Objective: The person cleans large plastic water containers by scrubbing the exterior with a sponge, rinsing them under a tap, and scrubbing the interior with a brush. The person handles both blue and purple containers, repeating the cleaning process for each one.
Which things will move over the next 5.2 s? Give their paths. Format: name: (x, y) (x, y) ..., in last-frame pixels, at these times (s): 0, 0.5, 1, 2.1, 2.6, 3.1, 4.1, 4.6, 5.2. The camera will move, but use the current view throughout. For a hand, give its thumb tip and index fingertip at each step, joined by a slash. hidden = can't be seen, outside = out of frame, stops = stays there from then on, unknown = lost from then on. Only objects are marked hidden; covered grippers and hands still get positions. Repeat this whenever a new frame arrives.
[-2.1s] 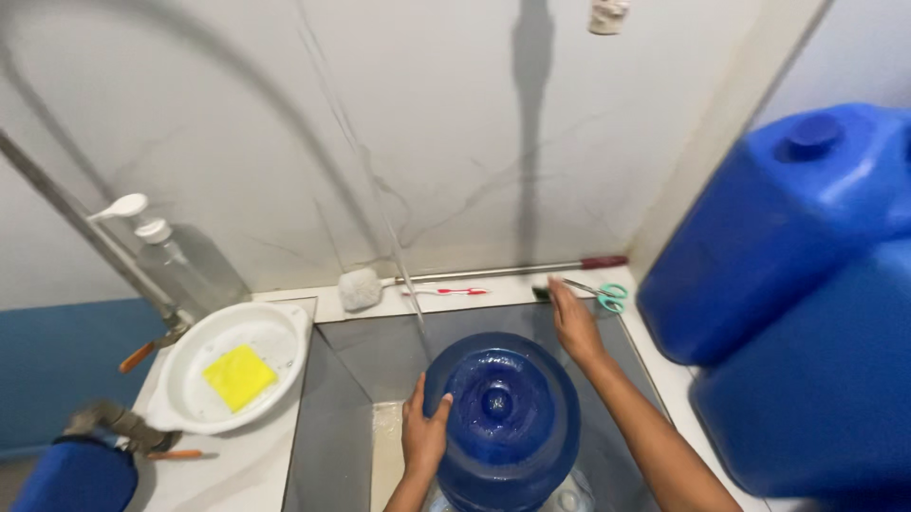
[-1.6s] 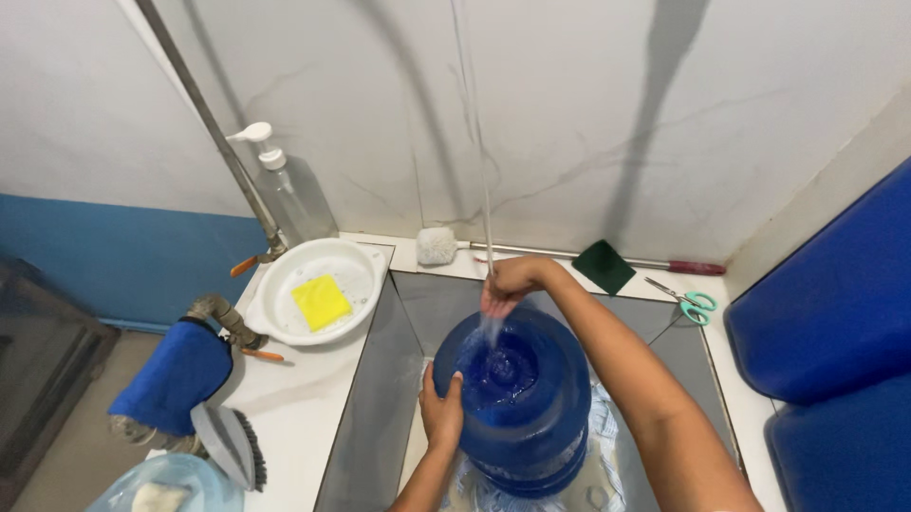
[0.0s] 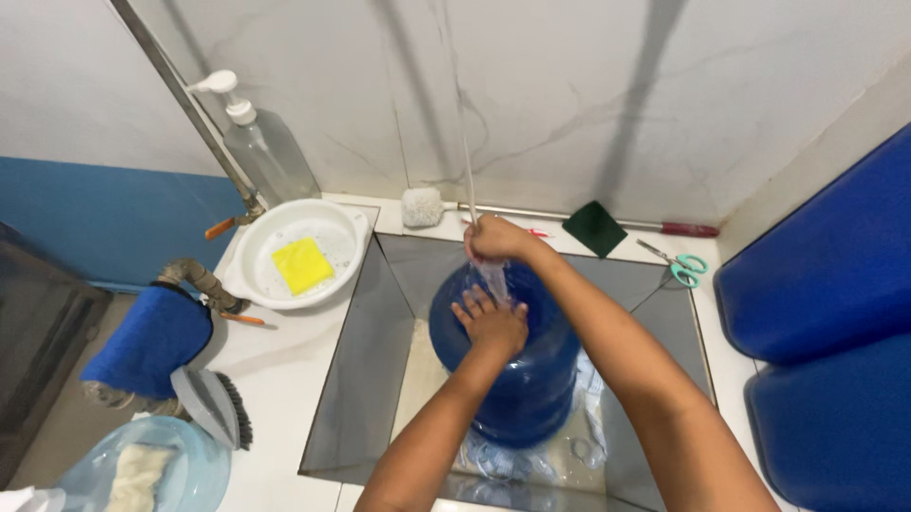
blue round water jug: (507, 356) (520, 362) (553, 385) (517, 354) (555, 375) (553, 374) (547, 396) (530, 389) (530, 393)
orange lever on thick pipe valve: (243, 319) (243, 319) (234, 308) (184, 306) (184, 306) (184, 306) hidden hidden hidden
left hand: (525, 307)/(498, 290) (430, 313)/(432, 300) (234, 283)/(239, 285) (509, 307)/(500, 279) (530, 322)/(516, 297) (391, 309)/(384, 310) (245, 245)/(232, 240) (254, 241)/(240, 235) (251, 252)/(251, 253)
right hand: (474, 246)/(472, 257) (514, 326)/(523, 296) (570, 367)/(587, 334) (476, 254)/(472, 264) (555, 338)/(585, 318) (550, 345)/(576, 318) (554, 362)/(585, 342) (510, 361)/(543, 332) (514, 381)/(547, 349)

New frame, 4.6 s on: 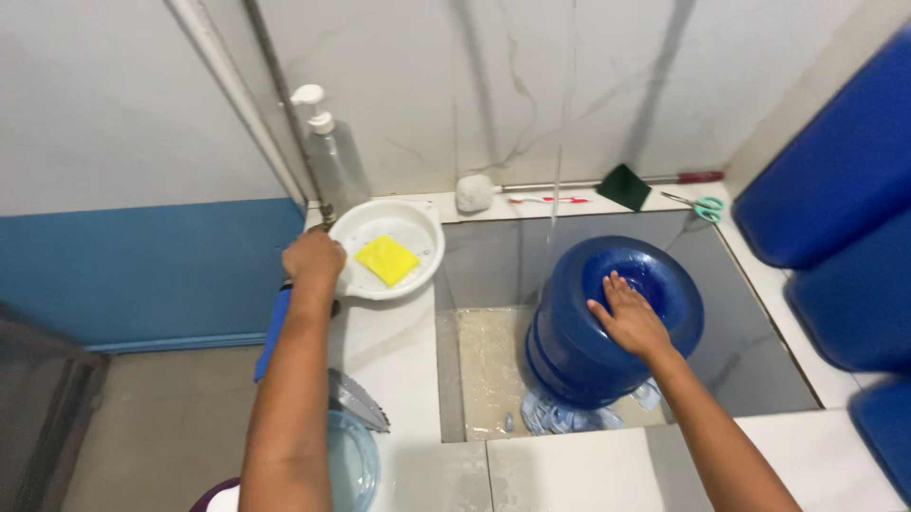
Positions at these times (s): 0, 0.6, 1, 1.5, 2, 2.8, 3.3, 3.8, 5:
blue round water jug: (609, 323) (610, 326) (606, 323) (614, 328) (637, 243) (485, 202) (505, 162) (552, 181) (480, 188)
orange lever on thick pipe valve: hidden hidden (329, 305) (366, 315) (366, 315) (366, 315) (366, 315) (366, 315) hidden
left hand: (333, 242)/(316, 240) (341, 249)/(336, 252) (334, 287)/(331, 283) (489, 299)/(462, 294) (487, 190)/(528, 203) (488, 289)/(512, 270) (517, 288)/(541, 270) (503, 274)/(520, 254) (445, 432)/(460, 413)
right hand: (588, 302)/(606, 274) (596, 317)/(613, 287) (580, 313)/(600, 284) (654, 298)/(665, 281) (778, 190)/(719, 202) (612, 269)/(574, 266) (575, 270)/(541, 278) (646, 233)/(601, 232) (551, 248)/(496, 258)

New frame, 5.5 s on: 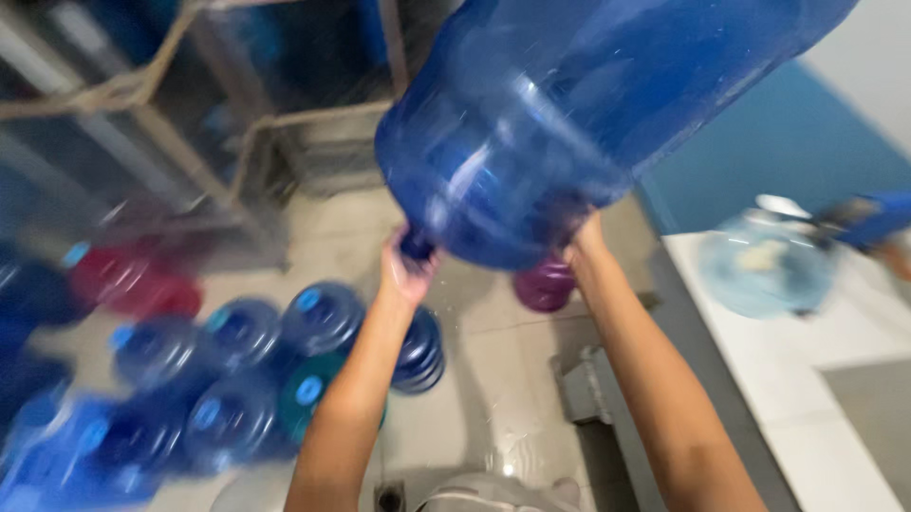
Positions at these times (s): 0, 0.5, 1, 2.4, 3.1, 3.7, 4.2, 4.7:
blue round water jug: (584, 114) (418, 155) (439, 216) (465, 231) (465, 231) hidden hidden hidden
blue round water jug: (413, 351) (413, 351) (413, 351) (395, 332) (647, 150) outside (874, 470) (836, 420)
purple round water jug: (544, 283) (544, 283) (548, 249) (544, 210) stops
blue jug cap: (385, 302) (385, 302) (385, 302) hidden outside outside outside (859, 358)
left hand: (406, 216)/(427, 213) (368, 161)/(354, 166) (443, 213)/(424, 209) (407, 321)/(390, 301) outside outside outside (877, 366)/(885, 343)
right hand: (576, 184)/(552, 184) (552, 195)/(545, 198) (559, 245)/(576, 223) (532, 248)/(540, 226) (815, 215)/(754, 205) outside outside (874, 280)/(908, 266)

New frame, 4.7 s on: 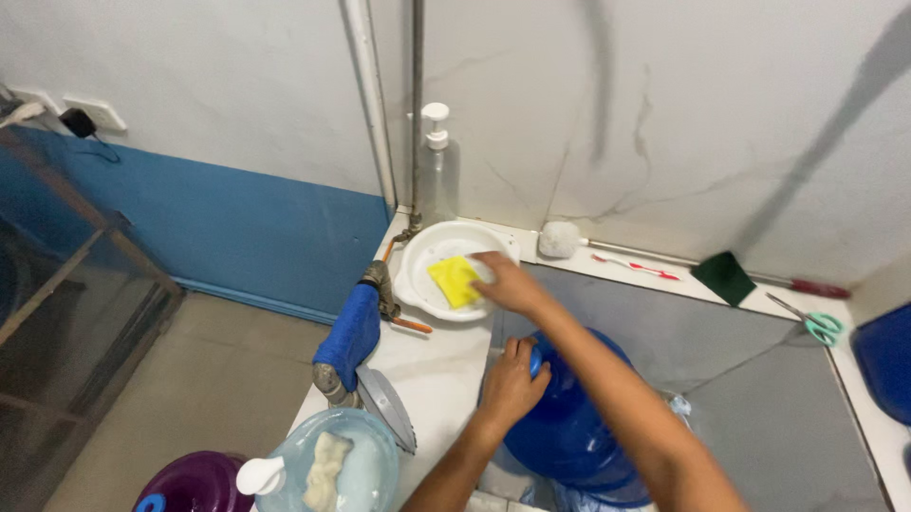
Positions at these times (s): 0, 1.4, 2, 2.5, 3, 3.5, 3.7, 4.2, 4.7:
blue round water jug: (576, 420) (656, 416) (610, 409) (620, 404) (635, 401) (642, 397) (606, 398) (613, 405) (612, 394)
yellow sponge: (455, 280) (649, 369) (597, 389) (614, 345) (627, 349) (642, 375) (632, 436) (619, 393) (618, 399)
blue jug cap: (535, 361) (646, 334) (551, 330) (568, 340) (596, 341) (604, 340) hidden hidden hidden
left hand: (550, 369)/(533, 342) (626, 321)/(611, 305) (538, 332)/(519, 325) (552, 346)/(534, 327) (571, 346)/(557, 330) (578, 330)/(565, 313) (540, 316)/(523, 324) (542, 329)/(527, 328) (547, 315)/(531, 315)
right hand: (479, 289)/(480, 258) (627, 377)/(627, 371) (607, 389)/(600, 382) (620, 362)/(604, 364) (644, 362)/(625, 358) (649, 375)/(632, 385) (639, 410)/(622, 415) (638, 386)/(625, 381) (614, 393)/(612, 392)

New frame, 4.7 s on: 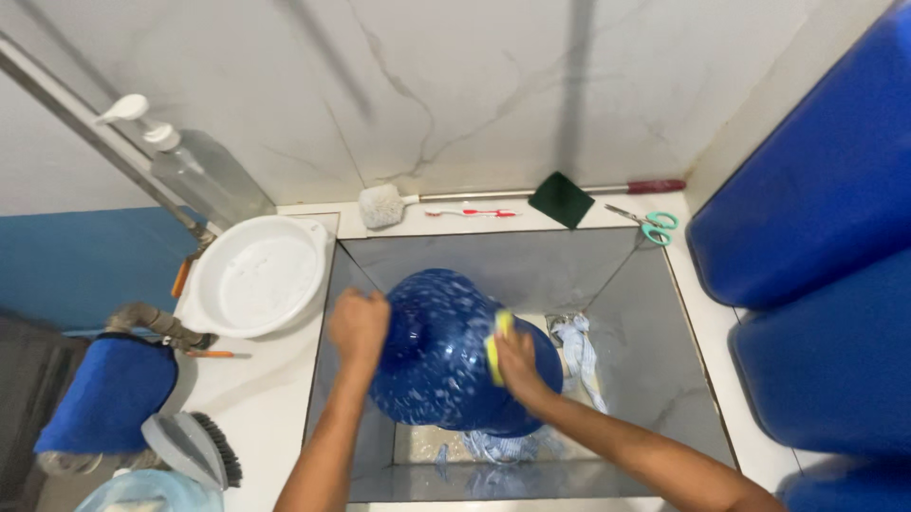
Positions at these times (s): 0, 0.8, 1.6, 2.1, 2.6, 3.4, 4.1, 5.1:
blue round water jug: (458, 356) (486, 388) (473, 371) (443, 376) (432, 374) (479, 345) (475, 360) (481, 360)
yellow sponge: (498, 347) (478, 303) (479, 324) (422, 327) (257, 276) stops
blue jug cap: hidden (456, 318) (447, 334) (397, 326) (355, 319) (439, 264) (417, 281) hidden
orange lever on thin tap pipe: (181, 277) (181, 277) (198, 242) (151, 268) stops
left hand: (376, 292)/(364, 296) (456, 285)/(443, 278) (219, 227)/(204, 249) (414, 307)/(405, 307) (377, 302)/(373, 303) (444, 245)/(448, 242) (433, 263)/(446, 260) (451, 260)/(464, 254)
right hand: (492, 342)/(499, 338) (452, 339)/(477, 294) (452, 353)/(487, 312) (434, 331)/(437, 303) (394, 236)/(390, 238) (429, 204)/(422, 204) (421, 244)/(448, 257) (439, 229)/(463, 253)

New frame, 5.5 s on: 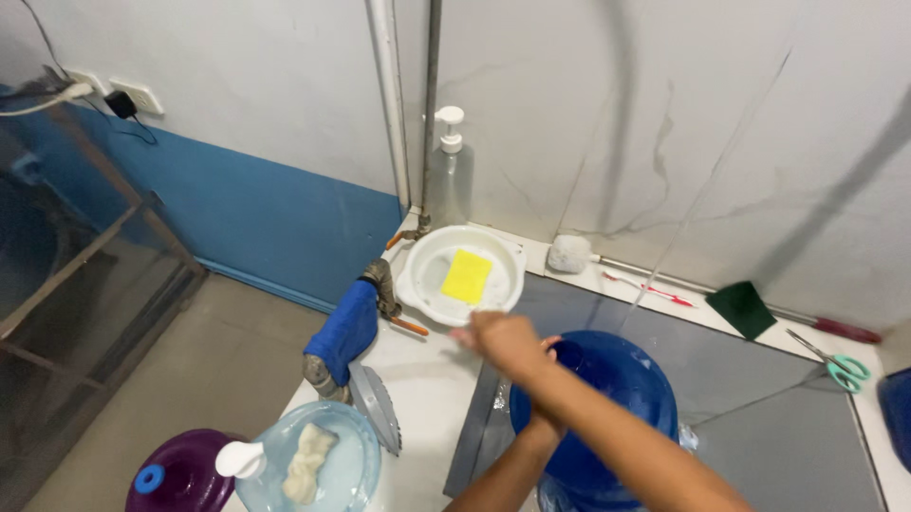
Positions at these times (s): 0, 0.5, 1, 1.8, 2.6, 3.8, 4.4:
blue round water jug: (598, 420) (583, 411) (625, 411) (627, 423) (633, 432) (637, 435) (632, 429)
yellow sponge: (467, 276) (474, 275) (620, 261) (607, 293) (458, 286) stops
left hand: (554, 356)/(558, 337) (536, 360)/(536, 344) (593, 314)/(604, 311) (596, 305)/(609, 303) (622, 328)/(619, 314) (599, 318)/(594, 313) (611, 329)/(620, 318)
right hand: (462, 332)/(487, 327) (457, 303)/(460, 273) (607, 270)/(594, 240) (599, 292)/(598, 276) (617, 309)/(618, 311) (644, 316)/(635, 326) (658, 298)/(645, 299)

